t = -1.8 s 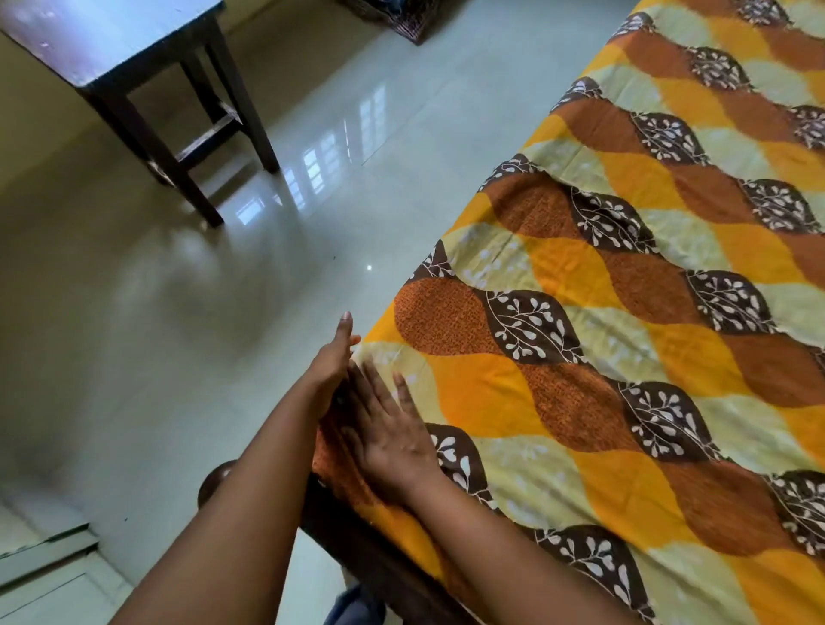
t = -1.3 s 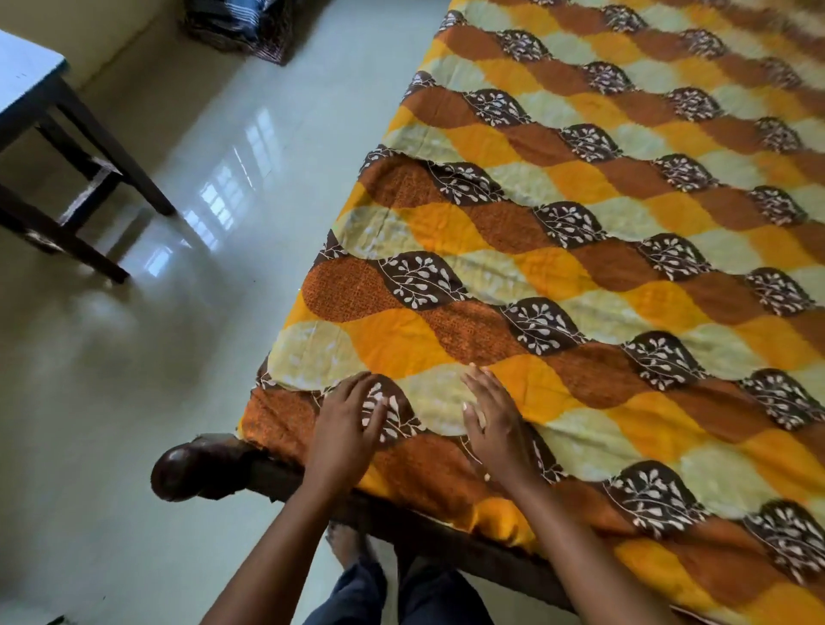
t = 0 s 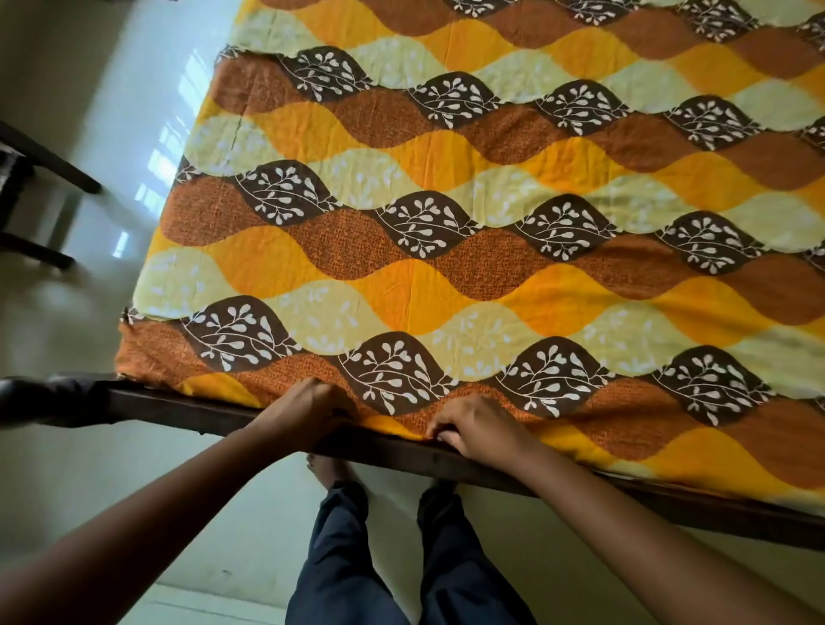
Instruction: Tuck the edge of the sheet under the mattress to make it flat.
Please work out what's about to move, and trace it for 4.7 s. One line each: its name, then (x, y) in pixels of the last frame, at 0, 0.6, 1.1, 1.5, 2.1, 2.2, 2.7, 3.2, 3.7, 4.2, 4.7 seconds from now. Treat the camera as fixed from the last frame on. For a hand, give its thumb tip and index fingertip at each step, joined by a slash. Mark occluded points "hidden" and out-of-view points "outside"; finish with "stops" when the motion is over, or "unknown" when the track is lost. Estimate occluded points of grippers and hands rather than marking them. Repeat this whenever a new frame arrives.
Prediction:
orange, yellow and brown patterned bed sheet: (503, 206) (502, 206) (484, 188) (415, 200) (416, 201) (427, 199) (391, 173) (289, 125) (236, 167) (222, 177) (204, 133)
left hand: (354, 411)/(365, 407) (372, 429)/(363, 422) (239, 419)/(258, 395) (180, 434)/(192, 407) (212, 405)/(238, 392) (218, 403)/(242, 386) (129, 336)/(151, 332) (121, 350)/(118, 355) (117, 366)/(127, 371) (126, 365)/(111, 369) (92, 301)/(110, 299)
right hand: (434, 430)/(424, 422) (422, 425)/(424, 426) (343, 409)/(340, 392) (283, 398)/(285, 398) (257, 399)/(279, 403) (258, 402)/(274, 403) (192, 351)/(196, 350) (102, 294)/(100, 290) (129, 352)/(138, 351) (131, 351)/(144, 346) (108, 267)/(109, 265)

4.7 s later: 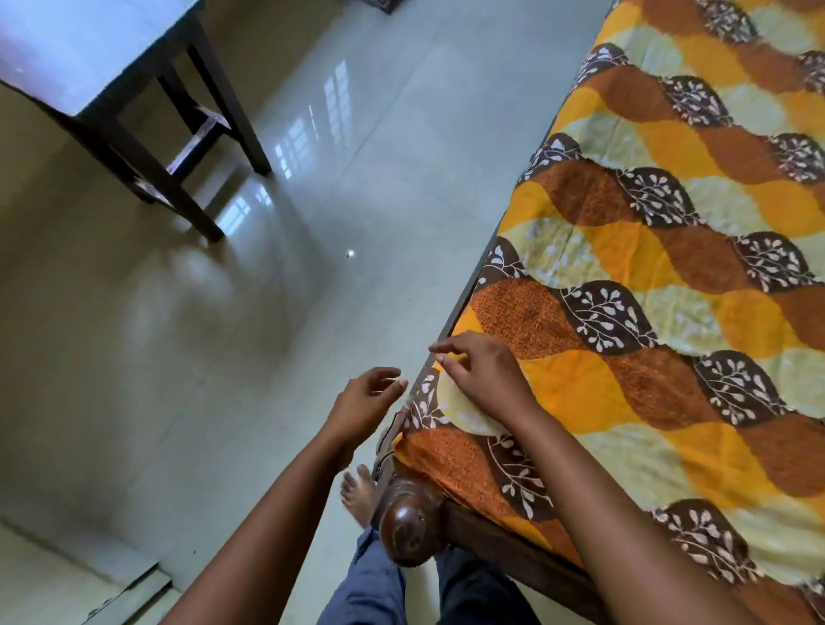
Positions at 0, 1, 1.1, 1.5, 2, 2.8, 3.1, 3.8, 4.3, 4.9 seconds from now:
orange, yellow and brown patterned bed sheet: (670, 283) (805, 125) (795, 125) (770, 147) (743, 89) (742, 85) (806, 119) outside outside outside
left hand: (409, 376)/(407, 367) (540, 182)/(560, 210) (537, 183)/(554, 212) (528, 215)/(533, 248) (506, 167)/(514, 181) (507, 189)/(518, 200) (521, 226)/(512, 213) (581, 421)/(564, 360) (717, 561)/(694, 481) outside
right hand: (445, 349)/(436, 341) (599, 148)/(609, 119) (589, 161)/(595, 128) (546, 240)/(551, 200) (552, 139)/(542, 132) (508, 228)/(500, 224) (573, 231)/(564, 210) (580, 437)/(589, 386) (733, 555)/(740, 502) outside

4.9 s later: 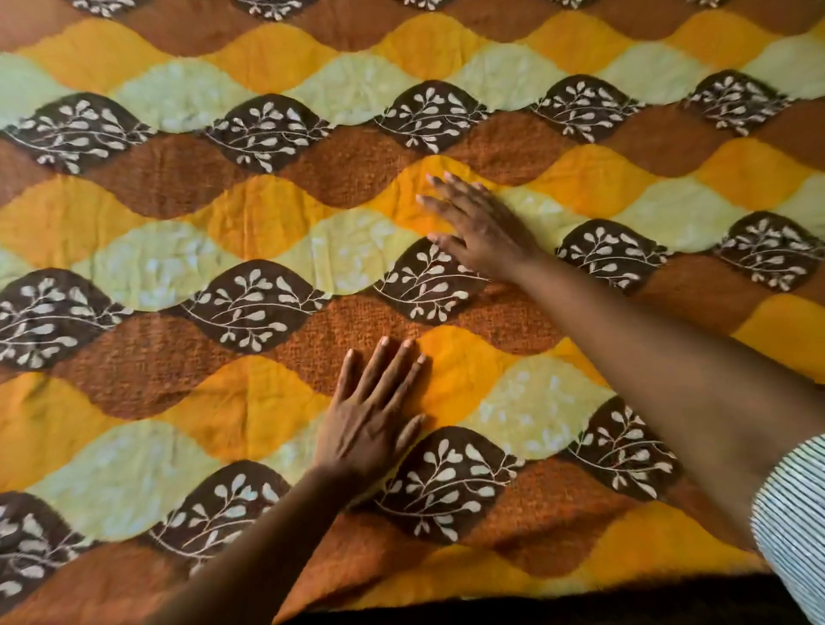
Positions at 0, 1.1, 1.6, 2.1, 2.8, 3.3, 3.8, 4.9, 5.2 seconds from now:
orange, yellow and brown patterned bed sheet: (412, 245) (416, 330) (412, 322) (396, 324) (400, 323) (391, 324) (400, 306) (661, 312) (690, 299)
left hand: (424, 411)/(417, 355) (355, 621)/(355, 573) (332, 611)/(352, 598) (339, 602)/(331, 600) outside/(307, 578) outside/(285, 605) outside/(280, 566) (710, 559)/(700, 520) (687, 571)/(692, 577)
right hand: (434, 237)/(422, 197) (479, 613)/(456, 560) (457, 600)/(447, 579) (438, 608)/(473, 612) (396, 609)/(411, 580) (363, 607)/(370, 594) (338, 593)/(371, 565) outside outside

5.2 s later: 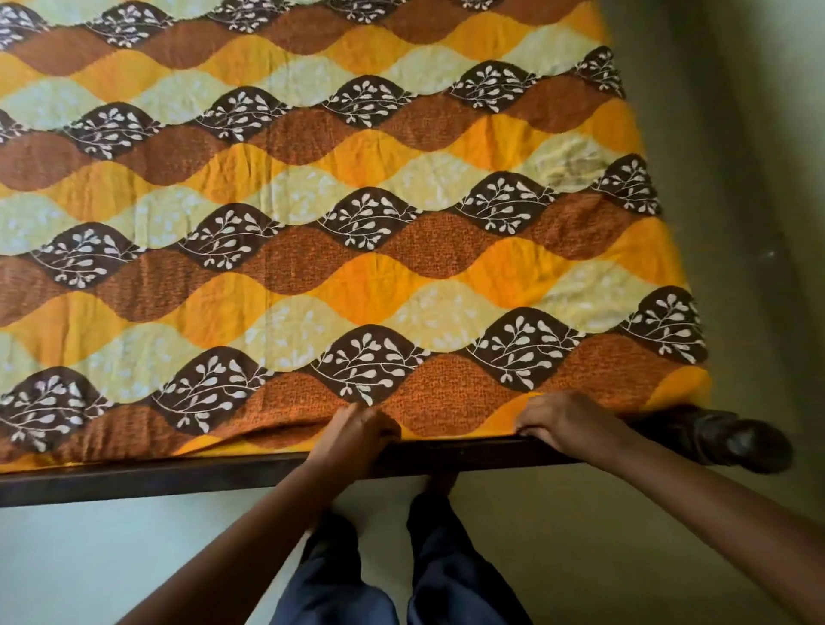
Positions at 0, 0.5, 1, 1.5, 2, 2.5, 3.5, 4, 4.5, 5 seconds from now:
orange, yellow and brown patterned bed sheet: (329, 206) (342, 198) (327, 229) (304, 221) (269, 203) (290, 209) (355, 89) (420, 117) (397, 101) (370, 52)
left hand: (391, 437)/(397, 443) (382, 420)/(387, 420) (304, 412)/(308, 410) (291, 424)/(276, 450) (285, 434)/(285, 447) (503, 426)/(489, 440) (536, 283)/(505, 241) (528, 240)/(500, 218) (505, 187)/(480, 163) (493, 139)/(471, 117)
right hand: (528, 443)/(517, 435) (498, 396)/(478, 384) (364, 432)/(354, 401) (343, 426)/(348, 426) (347, 434)/(345, 433) (576, 414)/(552, 410) (568, 251)/(564, 235) (462, 153)/(462, 116) (502, 101)/(511, 71) (427, 50)/(429, 20)

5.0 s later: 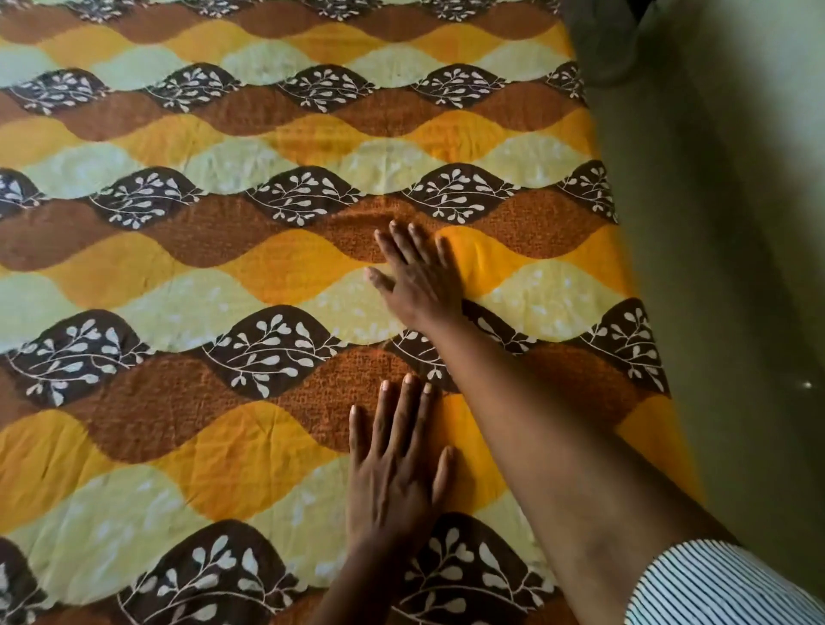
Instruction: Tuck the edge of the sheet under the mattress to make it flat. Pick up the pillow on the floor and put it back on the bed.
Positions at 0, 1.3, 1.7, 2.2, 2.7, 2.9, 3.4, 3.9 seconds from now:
orange, yellow and brown patterned bed sheet: (297, 258) (379, 264) (357, 301) (352, 318) (219, 243) stops
left hand: (445, 440)/(418, 385) (571, 368)/(529, 315) (577, 537)/(537, 460) (595, 567)/(543, 469) outside outside unknown
right hand: (369, 269)/(380, 227) (634, 349)/(637, 327) (624, 439)/(652, 390) (710, 592)/(681, 566) outside outside outside unknown

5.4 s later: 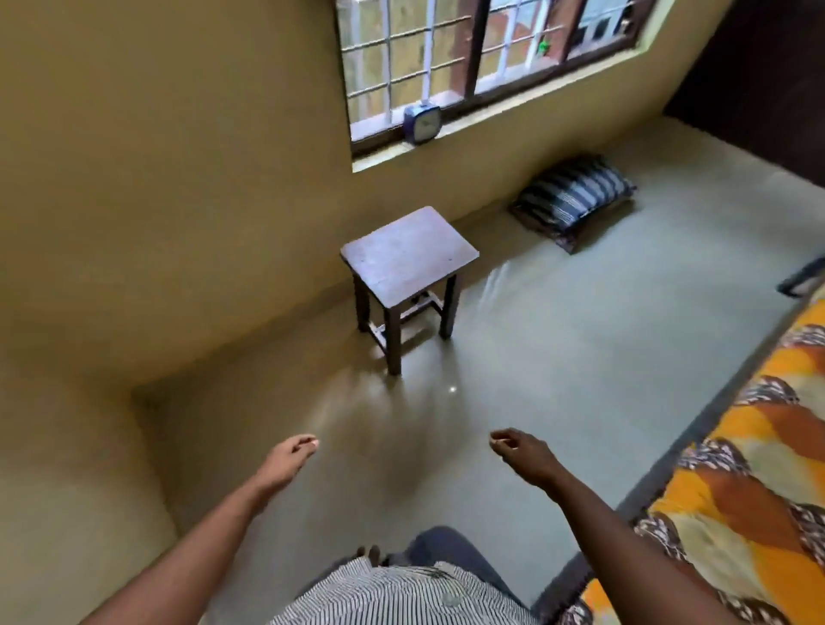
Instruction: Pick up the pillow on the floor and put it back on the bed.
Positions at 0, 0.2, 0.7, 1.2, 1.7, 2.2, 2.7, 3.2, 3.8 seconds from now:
navy and white striped pillow: (575, 192) (575, 192) (575, 192) (575, 192) (575, 192) (575, 192) (598, 202) (680, 160) (655, 136)
left hand: (315, 445)/(317, 442) (412, 356)/(414, 358) (544, 259)/(543, 265) (589, 177)/(584, 185) (627, 150)/(625, 157) (611, 175)/(605, 181) (607, 182)/(604, 186) (669, 113)/(661, 118) (695, 84)/(665, 91)
right hand: (491, 443)/(488, 438) (559, 403)/(554, 401) (666, 311)/(660, 311) (702, 190)/(696, 192) (718, 135)/(710, 139) (631, 177)/(629, 191) (617, 189)/(619, 204) (691, 120)/(698, 126) (727, 65)/(714, 66)

